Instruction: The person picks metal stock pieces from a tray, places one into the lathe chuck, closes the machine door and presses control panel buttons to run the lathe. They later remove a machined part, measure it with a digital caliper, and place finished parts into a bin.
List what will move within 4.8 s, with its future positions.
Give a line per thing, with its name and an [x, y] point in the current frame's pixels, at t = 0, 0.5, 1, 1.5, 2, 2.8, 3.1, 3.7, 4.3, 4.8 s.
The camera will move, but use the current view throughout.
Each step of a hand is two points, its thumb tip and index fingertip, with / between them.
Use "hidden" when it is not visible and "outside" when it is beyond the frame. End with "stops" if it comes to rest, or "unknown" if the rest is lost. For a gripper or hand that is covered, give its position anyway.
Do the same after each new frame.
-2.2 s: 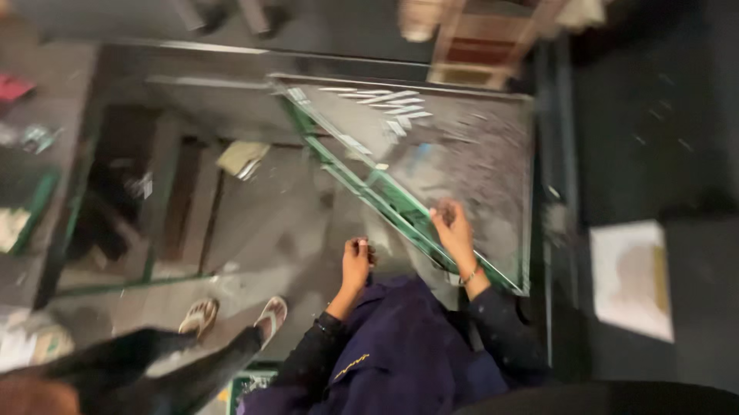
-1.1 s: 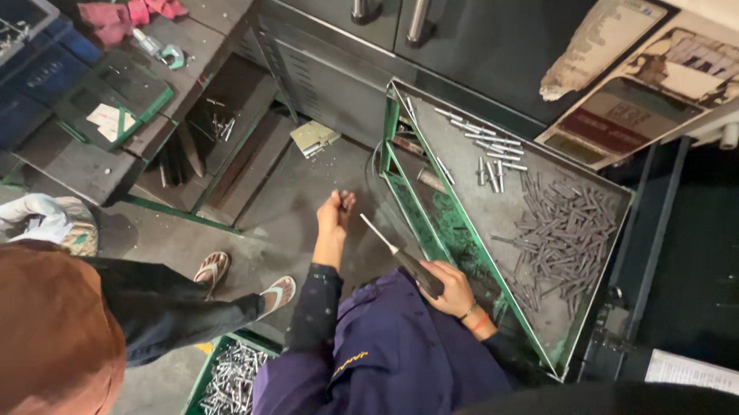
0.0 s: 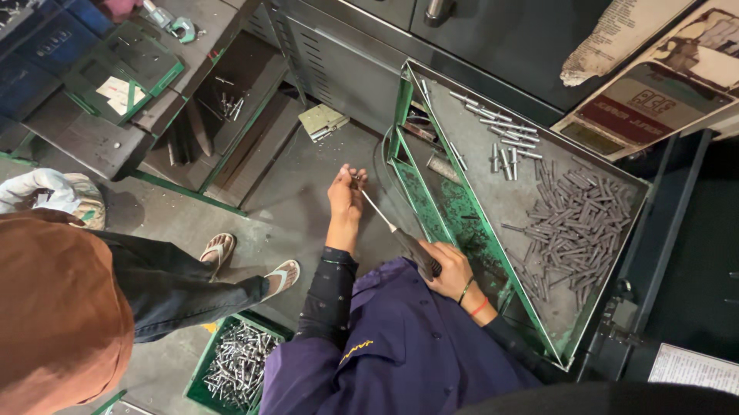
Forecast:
black air blow gun: [416, 252] [413, 252] [409, 257] [541, 217] [535, 207] [525, 209] stops
small metal pin: [356, 180] [351, 181] [349, 183] hidden hidden hidden [402, 245] [419, 255] stops
left hand: [343, 163]/[348, 158] [338, 163]/[343, 156] [338, 164]/[344, 157] [358, 221]/[361, 221] [377, 234]/[376, 233] [385, 229]/[387, 227] [399, 235]/[400, 234] [409, 244]/[411, 243] [409, 245]/[404, 236] [411, 247]/[407, 235]
right hand: [421, 267]/[420, 240] [420, 269]/[420, 239] [417, 270]/[415, 241] [530, 194]/[568, 199] [504, 193]/[552, 189] [445, 233]/[459, 217] [402, 252]/[409, 238] [413, 258]/[418, 246] stops

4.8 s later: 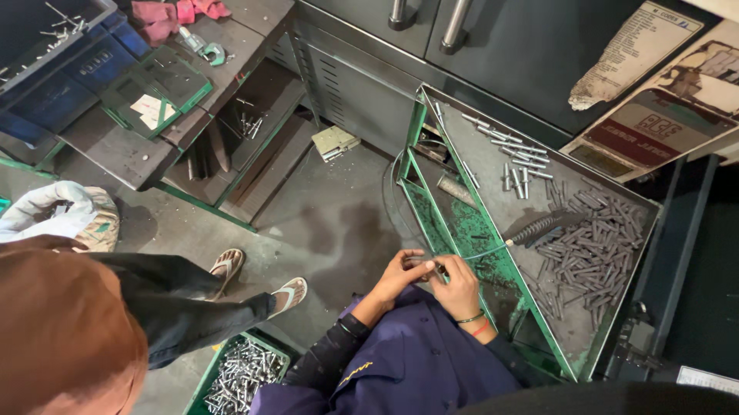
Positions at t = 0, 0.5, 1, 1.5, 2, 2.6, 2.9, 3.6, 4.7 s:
small metal pin: [440, 271] [439, 273] [528, 372] outside outside outside outside outside outside
left hand: [428, 264]/[423, 253] [429, 263]/[424, 252] [466, 317]/[470, 311] [460, 365]/[461, 366] [448, 405]/[451, 405] [443, 408]/[447, 409] [445, 406]/[449, 405] [446, 405]/[450, 404] [434, 397]/[441, 399]
right hand: [430, 269]/[436, 262] [432, 271]/[434, 259] [521, 360]/[533, 357] outside outside outside outside outside outside

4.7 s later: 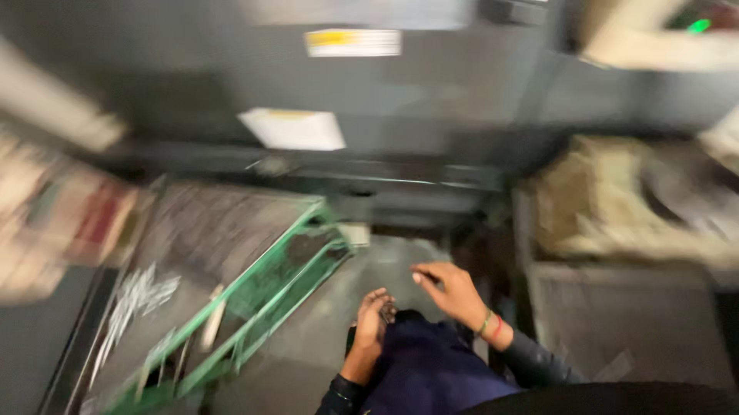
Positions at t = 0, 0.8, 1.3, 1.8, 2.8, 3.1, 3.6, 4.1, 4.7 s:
small metal pin: [428, 278] outside outside outside [372, 362] [427, 328] [458, 293] [445, 298] [406, 330]
left hand: [383, 298]/[384, 289] outside outside outside [370, 333]/[362, 317] [422, 303]/[420, 286] [457, 291]/[458, 275] [436, 301]/[439, 287] [397, 320]/[406, 311]
right hand: [417, 277]/[414, 267] outside outside outside [368, 352]/[371, 342] [430, 322]/[433, 313] [464, 289]/[469, 287] [451, 309]/[458, 299] [409, 341]/[413, 331]

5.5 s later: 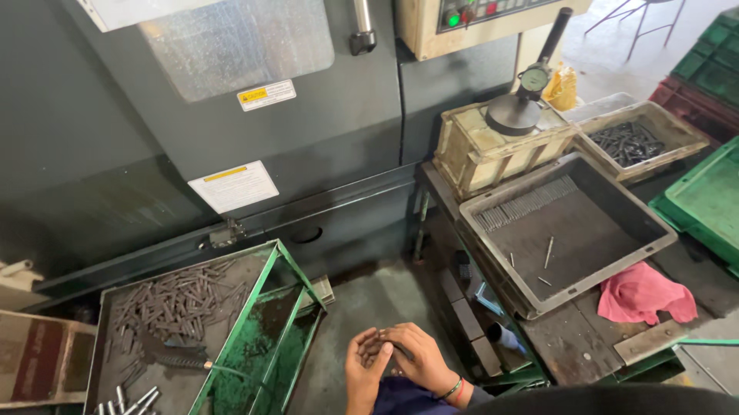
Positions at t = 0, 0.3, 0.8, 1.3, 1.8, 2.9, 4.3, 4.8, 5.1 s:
small metal pin: [387, 340] [454, 300] [576, 275] [571, 255] [543, 240] [517, 209] [501, 201] [408, 197] [370, 160]
left hand: [388, 347]/[374, 330] [391, 341]/[377, 321] [386, 303]/[366, 292] [375, 299]/[348, 292] [381, 302]/[359, 291] [376, 295]/[361, 285] [384, 267]/[374, 257] [358, 232]/[349, 226] [336, 173]/[330, 167]
right hand: [391, 351]/[386, 336] [444, 300]/[449, 290] [571, 268]/[579, 275] [568, 249]/[578, 252] [538, 241]/[559, 235] [522, 211]/[533, 198] [505, 204]/[512, 191] [412, 197]/[412, 185] [373, 159]/[373, 148]

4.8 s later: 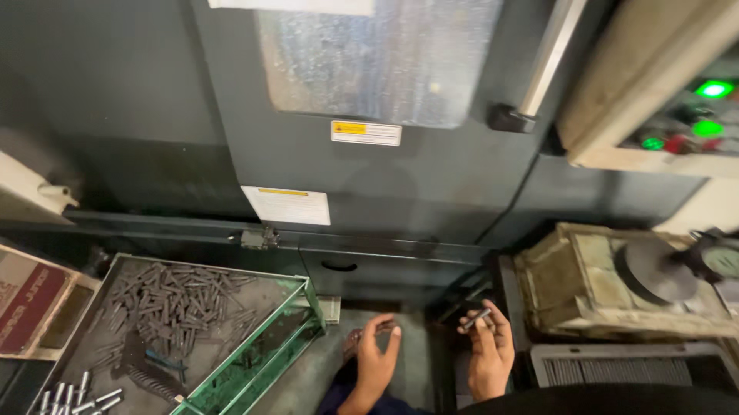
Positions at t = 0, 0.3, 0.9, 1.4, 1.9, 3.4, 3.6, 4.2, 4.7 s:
small metal pin: [477, 318] [449, 250] [470, 253] [461, 241] [448, 251] [468, 245] [467, 240] [472, 230] [588, 312]
grey sliding lathe door with window: [375, 110] [375, 110] [375, 110] [379, 76] [380, 79] [295, 77] [272, 82] [237, 88] [259, 89]
left hand: [398, 330]/[391, 317] [403, 249]/[399, 237] [551, 158]/[527, 103] [557, 121]/[547, 96] [555, 129]/[545, 97] [408, 119]/[404, 128] [366, 114]/[363, 121] [322, 115]/[318, 121] [336, 115]/[331, 126]
right hand: [483, 323]/[488, 305] [454, 252]/[459, 237] [474, 258]/[484, 247] [465, 248]/[473, 236] [448, 256]/[455, 243] [471, 251]/[474, 236] [471, 244]/[471, 229] [476, 234]/[478, 219] [587, 308]/[606, 307]

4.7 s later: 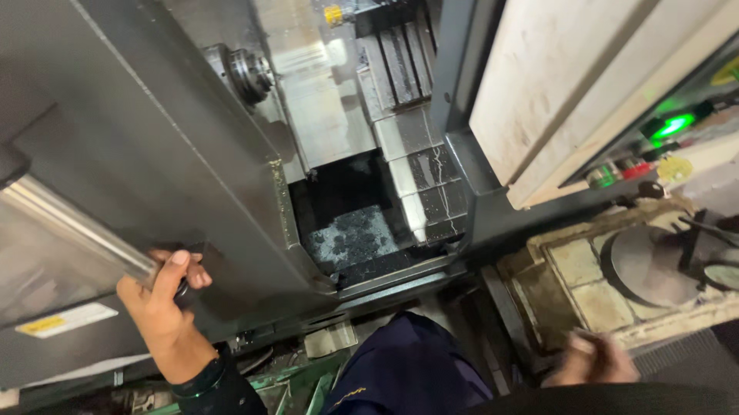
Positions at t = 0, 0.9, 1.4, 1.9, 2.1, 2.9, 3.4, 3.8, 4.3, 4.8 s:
grey sliding lathe door with window: [104, 219] [82, 223] [68, 223] [57, 223] [58, 225] [55, 230] [56, 233] [52, 236] [55, 241] [61, 240]
short dark metal pin: [272, 71] [272, 71] [272, 71] [272, 71] [271, 71] [278, 73] [299, 76] [279, 75] [273, 78] [274, 79]
left hand: [180, 255]/[182, 269] [178, 250]/[170, 258] [156, 258]/[139, 279] [156, 255]/[140, 271] [157, 258]/[143, 270] [157, 257]/[141, 267] [156, 256]/[145, 269] [157, 260]/[143, 273] [164, 271]/[150, 286] [168, 277]/[152, 293]
right hand: [578, 335]/[599, 326] [381, 267]/[381, 254] [298, 102]/[296, 100] [277, 70]/[274, 69] [272, 71]/[271, 72] [281, 66]/[283, 64] [308, 70]/[309, 67] [288, 68]/[295, 70] [287, 94]/[277, 78] [286, 95]/[277, 80]

